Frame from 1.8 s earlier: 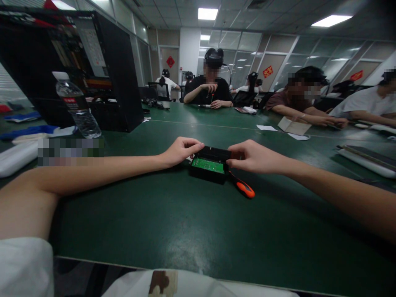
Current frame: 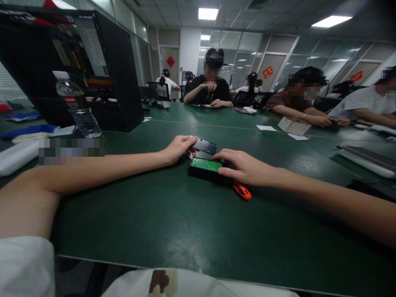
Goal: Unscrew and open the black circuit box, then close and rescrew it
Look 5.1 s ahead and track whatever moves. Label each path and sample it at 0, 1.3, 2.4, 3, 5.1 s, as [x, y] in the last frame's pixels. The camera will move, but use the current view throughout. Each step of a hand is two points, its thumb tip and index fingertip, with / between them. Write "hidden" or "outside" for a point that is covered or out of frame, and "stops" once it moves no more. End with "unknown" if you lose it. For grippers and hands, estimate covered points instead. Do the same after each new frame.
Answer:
black circuit box with green board: [206, 169] [311, 157] [319, 163] stops
flat black box lid: [205, 147] [203, 152] [217, 173] [286, 135] [314, 153]
left hand: [199, 138]/[199, 145] [200, 142]/[199, 149] [214, 178]/[223, 178] [212, 169]/[222, 153] [213, 174]/[224, 165]
right hand: [215, 173]/[211, 163] [313, 158]/[324, 161] [221, 185]/[223, 181] [285, 139]/[280, 134] [323, 150]/[310, 148]

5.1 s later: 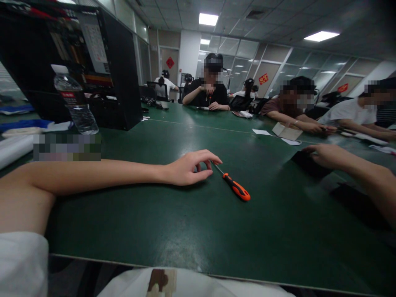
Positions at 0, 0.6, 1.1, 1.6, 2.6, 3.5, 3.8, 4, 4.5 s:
flat black box lid: [306, 157] [306, 157] [308, 159] [306, 159] [318, 161] stops
black circuit box with screwed-on cover: [358, 205] [358, 205] [358, 205] [358, 205] [326, 186] [232, 164] [222, 168] stops
orange and black screwdriver: [233, 184] [233, 184] [233, 184] [233, 184] [233, 184] [231, 186] [223, 205] [213, 216] [201, 212]
left hand: [212, 174]/[222, 166] [212, 175]/[222, 170] [212, 175]/[221, 174] [213, 176]/[219, 176] [212, 177]/[217, 180] [211, 170]/[219, 152] [213, 168]/[217, 158] [213, 168]/[217, 161] [213, 169]/[217, 161]
right hand: [313, 155]/[302, 153] [314, 155]/[299, 152] [308, 154]/[311, 156] [303, 158]/[311, 163] [297, 174]/[297, 171] [244, 185]/[232, 164] [244, 203]/[225, 180] [243, 229]/[220, 196] [234, 249]/[226, 235]

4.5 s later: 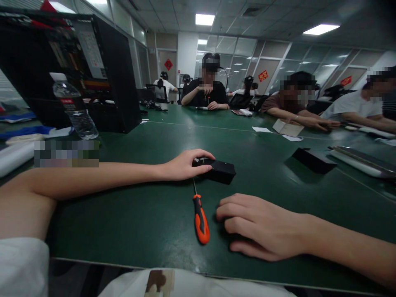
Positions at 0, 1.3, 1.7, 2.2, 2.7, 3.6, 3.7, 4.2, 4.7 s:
black circuit box with screwed-on cover: [215, 170] [213, 168] [214, 169] [213, 169] [213, 170] [213, 170] [213, 169] [215, 176] [216, 178]
orange and black screwdriver: [199, 212] [236, 181] [241, 178] [275, 158] [273, 154] [270, 152] [270, 151] [267, 155] [279, 146]
left hand: [211, 168]/[215, 160] [212, 168]/[215, 159] [210, 170]/[215, 162] [212, 171]/[216, 162] [212, 170]/[216, 162] [213, 170]/[216, 162] [213, 170]/[216, 162] [212, 177]/[218, 167] [211, 179]/[220, 169]
right hand: [232, 249]/[224, 235] [235, 184]/[233, 181] [237, 184]/[242, 180] [267, 148]/[270, 143] [270, 144]/[273, 139] [258, 157]/[267, 135] [257, 156]/[268, 135] [256, 164]/[261, 139] [264, 150]/[279, 126]

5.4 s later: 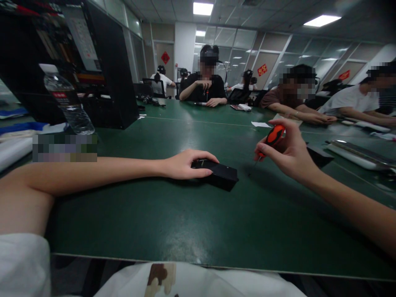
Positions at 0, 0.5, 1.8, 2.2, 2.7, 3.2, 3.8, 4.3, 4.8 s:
orange and black screwdriver: [269, 144] [264, 145] [274, 146] [287, 139] [278, 146] [283, 145] [276, 150] [284, 144] [280, 145]
right hand: [258, 148]/[267, 125] [255, 145]/[262, 128] [267, 152]/[271, 133] [281, 143]/[284, 128] [272, 155]/[272, 143] [275, 154]/[278, 145] [267, 158]/[270, 153] [272, 155]/[283, 149] [271, 139]/[269, 146]

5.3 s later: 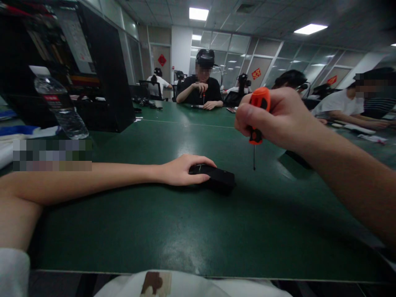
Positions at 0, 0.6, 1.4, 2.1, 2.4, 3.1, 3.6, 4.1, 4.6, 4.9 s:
orange and black screwdriver: [257, 125] [249, 126] [238, 136] [246, 134] [250, 137] [251, 137] [238, 137] [235, 139] [231, 143] [231, 140]
left hand: [210, 179]/[217, 170] [210, 179]/[217, 169] [211, 179]/[217, 170] [210, 179]/[217, 169] [209, 179]/[216, 169] [210, 177]/[216, 168] [210, 181]/[215, 169] [210, 181]/[216, 169] [209, 174]/[215, 172] [213, 169]/[219, 171]
right hand: [234, 110]/[245, 129] [239, 139]/[243, 128] [230, 148]/[232, 139] [236, 136]/[241, 134] [249, 143]/[242, 143] [249, 144]/[234, 139] [236, 144]/[224, 143] [235, 146]/[219, 149] [238, 146]/[221, 150] [227, 144]/[215, 146]

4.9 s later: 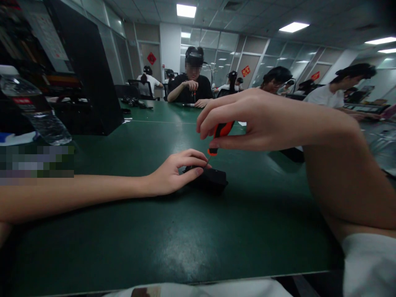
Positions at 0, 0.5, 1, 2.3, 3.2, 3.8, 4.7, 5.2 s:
black circuit box with screwed-on cover: [207, 178] [205, 178] [206, 178] [204, 177] [197, 172] stops
orange and black screwdriver: [217, 140] [215, 138] hidden hidden [195, 141] [198, 135] [213, 125] [214, 123]
left hand: [203, 171]/[209, 171] [206, 172]/[207, 175] [206, 173]/[205, 173] [203, 186]/[207, 172] [206, 181]/[201, 168] [204, 177]/[202, 165] stops
right hand: [214, 145]/[202, 147] [217, 137]/[208, 130] unknown

